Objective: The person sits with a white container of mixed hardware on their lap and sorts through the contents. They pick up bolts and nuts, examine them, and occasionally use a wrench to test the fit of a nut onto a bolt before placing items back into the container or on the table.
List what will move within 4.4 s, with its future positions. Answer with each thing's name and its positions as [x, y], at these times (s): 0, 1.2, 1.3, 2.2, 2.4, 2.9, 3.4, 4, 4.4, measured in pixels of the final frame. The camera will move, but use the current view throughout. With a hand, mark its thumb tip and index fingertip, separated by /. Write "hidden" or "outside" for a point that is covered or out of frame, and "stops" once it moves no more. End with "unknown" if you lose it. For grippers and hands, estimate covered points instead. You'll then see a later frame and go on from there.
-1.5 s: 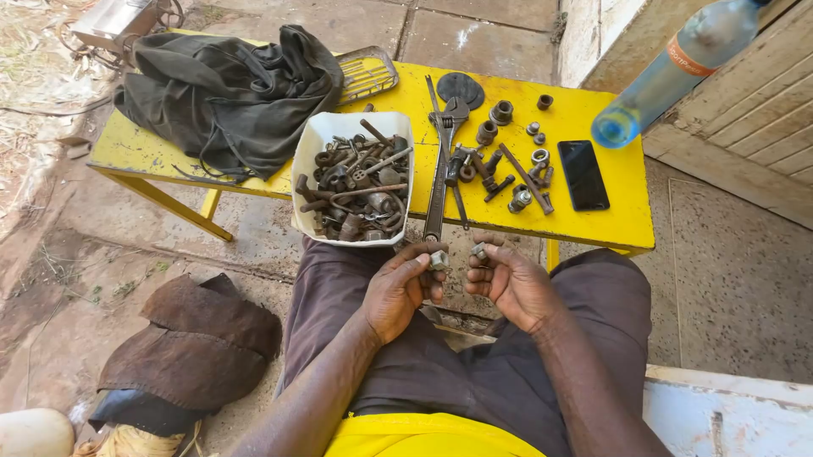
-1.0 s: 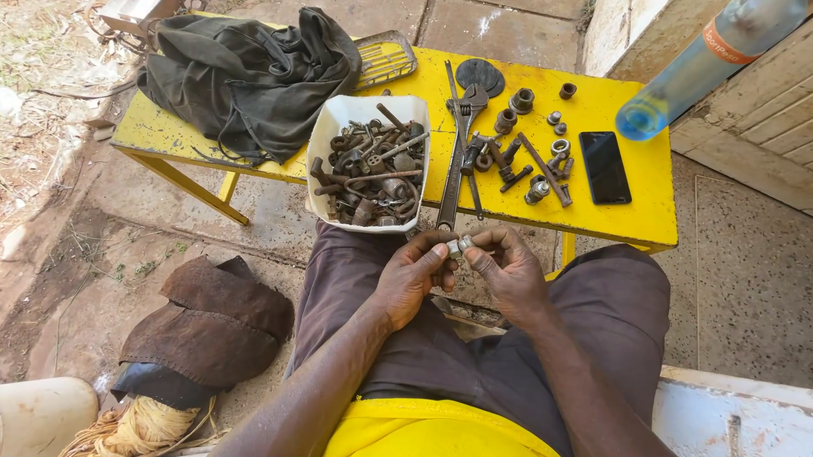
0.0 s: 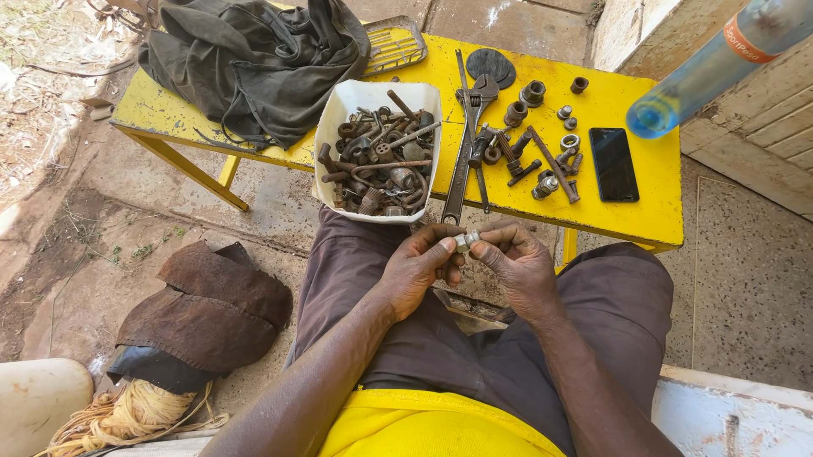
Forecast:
small silver nut: [473, 237] [506, 231] [505, 230] [552, 206] [556, 206] stops
short silver bolt: [577, 163] [577, 163] [577, 163] [577, 163] [577, 163] [577, 163] [539, 200] [494, 245] [484, 246]
right hand: [480, 243]/[484, 237] [518, 232]/[506, 214] [517, 232]/[506, 214] [547, 204]/[557, 203] [551, 206]/[561, 203] [583, 182]/[583, 171] [588, 174]/[590, 165] [513, 250]/[504, 243] [502, 248]/[494, 238]

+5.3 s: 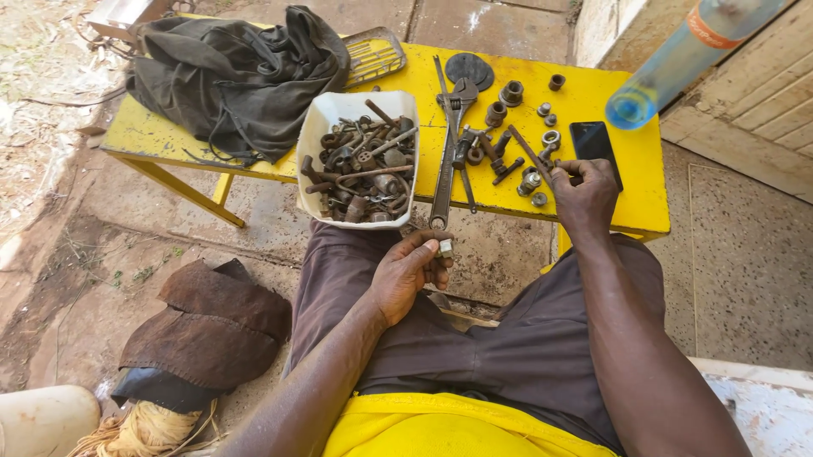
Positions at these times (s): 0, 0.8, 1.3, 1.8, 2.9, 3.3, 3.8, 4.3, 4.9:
short dark bolt: [545, 155] [484, 241] [469, 248] [551, 220] hidden hidden [551, 171] stops
thick dark hex bolt: [502, 143] [502, 143] [502, 143] [502, 143] [502, 142] [516, 186] [468, 245] stops
right hand: [558, 174]/[561, 167] [483, 246]/[474, 228] [471, 255]/[474, 237] [540, 216]/[547, 210] [500, 148]/[504, 136] [527, 174]/[530, 166] [476, 250]/[471, 234] [479, 239]/[477, 227] [488, 238]/[483, 223]

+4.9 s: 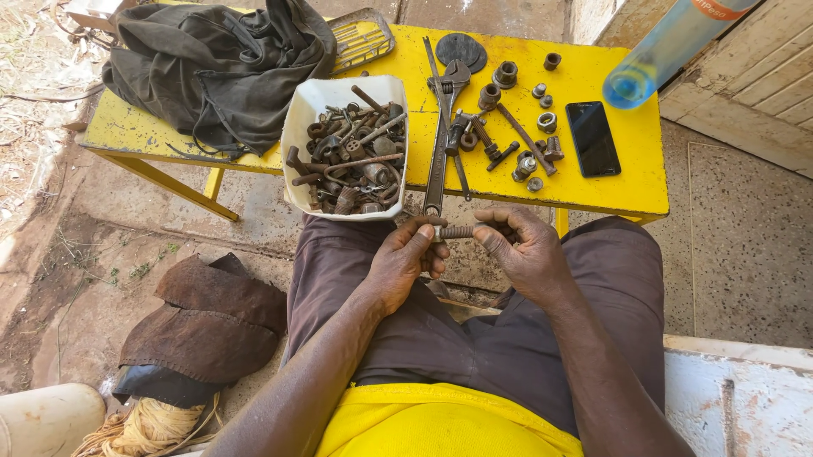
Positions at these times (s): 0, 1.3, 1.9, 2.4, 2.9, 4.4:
right hand: [483, 224]/[477, 210] [481, 224]/[477, 242] [482, 233]/[473, 217] [486, 225]/[476, 245] [482, 230]/[477, 214] [490, 220]/[483, 256]

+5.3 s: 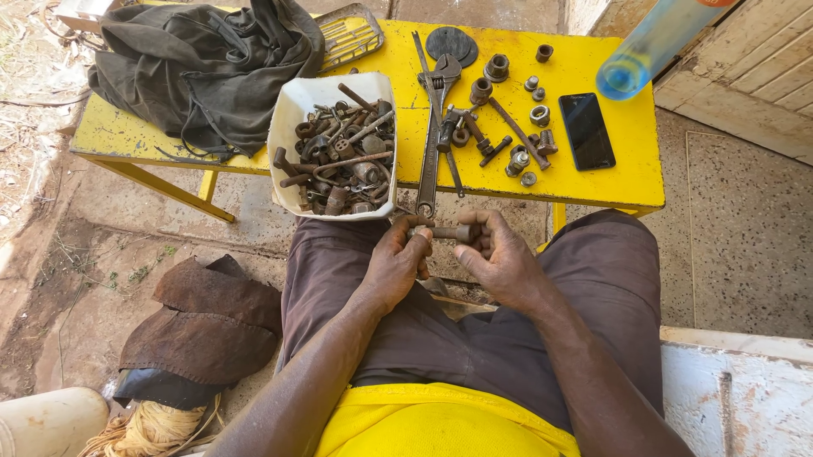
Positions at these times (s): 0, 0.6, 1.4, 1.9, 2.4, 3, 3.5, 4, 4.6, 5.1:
thick dark hex bolt: [453, 232] [456, 231] [453, 232] [483, 217] [475, 220] [473, 222] [453, 235] stops
left hand: [423, 231]/[432, 225] [428, 232]/[436, 224] [421, 225]/[438, 225] [415, 222]/[439, 225] [411, 220]/[439, 231] [411, 219]/[441, 236] [426, 222]/[439, 243] stops
right hand: [460, 251]/[464, 220] [469, 238]/[464, 220] [468, 233]/[463, 216] [506, 214]/[493, 207] [497, 216]/[485, 209] [494, 217]/[482, 210] [469, 232]/[460, 222] [466, 226]/[460, 224] [465, 236]/[466, 225] [462, 229]/[474, 250]

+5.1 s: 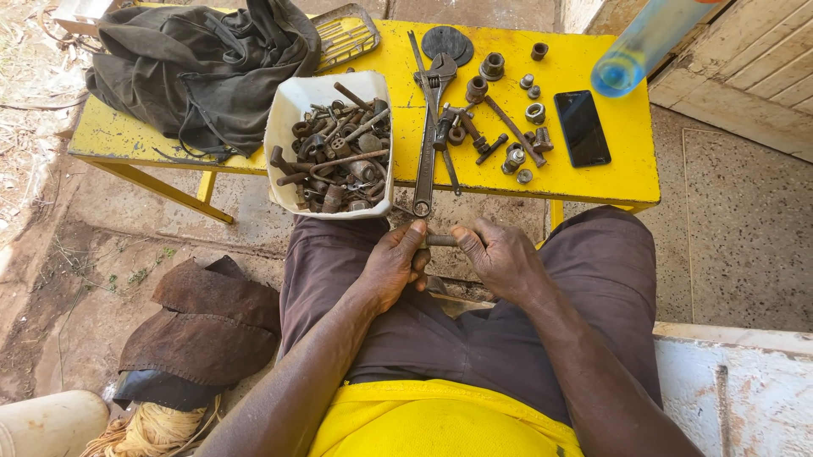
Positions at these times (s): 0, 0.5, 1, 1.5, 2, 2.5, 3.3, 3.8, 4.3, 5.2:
thick dark hex bolt: [448, 240] [446, 243] [447, 242] [515, 134] hidden hidden [501, 130] stops
rusty bolt with nut attached: [474, 132] [474, 132] [474, 132] [475, 130] [476, 129] [476, 127] [447, 232] stops
left hand: [422, 221]/[436, 237] [419, 226]/[434, 241] [419, 224]/[433, 241] [418, 221]/[436, 241] [412, 219]/[432, 231] [402, 216]/[425, 230] [409, 217]/[427, 231] stops
right hand: [458, 228]/[471, 249] [451, 236]/[460, 252] [450, 241]/[454, 247] [515, 149]/[523, 131] [471, 131]/[485, 128] [476, 131]/[480, 115] [463, 233]/[458, 214] [464, 238]/[454, 218] [468, 223]/[462, 250] [463, 235]/[467, 237]

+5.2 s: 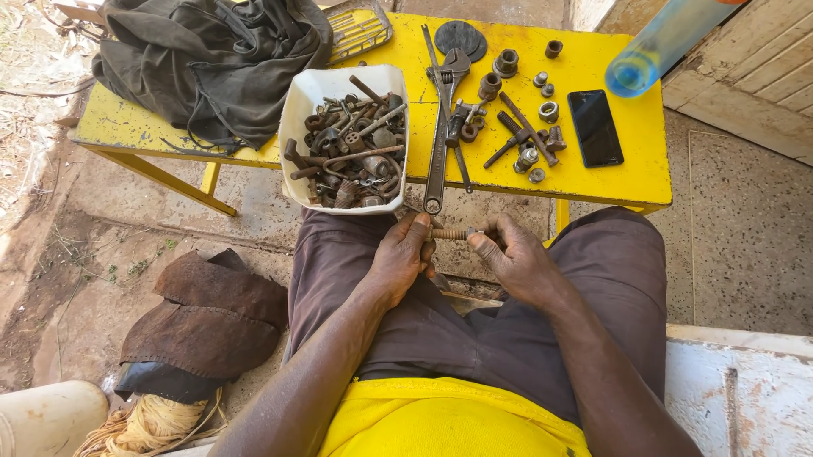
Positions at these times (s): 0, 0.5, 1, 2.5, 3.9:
rusty bolt with nut attached: [459, 235] [459, 236] [463, 237] [471, 238] [482, 225]
left hand: [425, 215]/[441, 229] [425, 214]/[439, 232] [430, 217]/[443, 237] [449, 231]/[454, 237] [420, 204]/[424, 253]
right hand: [476, 232]/[478, 234] [473, 223]/[484, 248] [481, 228]/[476, 257] [490, 220]/[486, 259] [509, 231]/[492, 215]

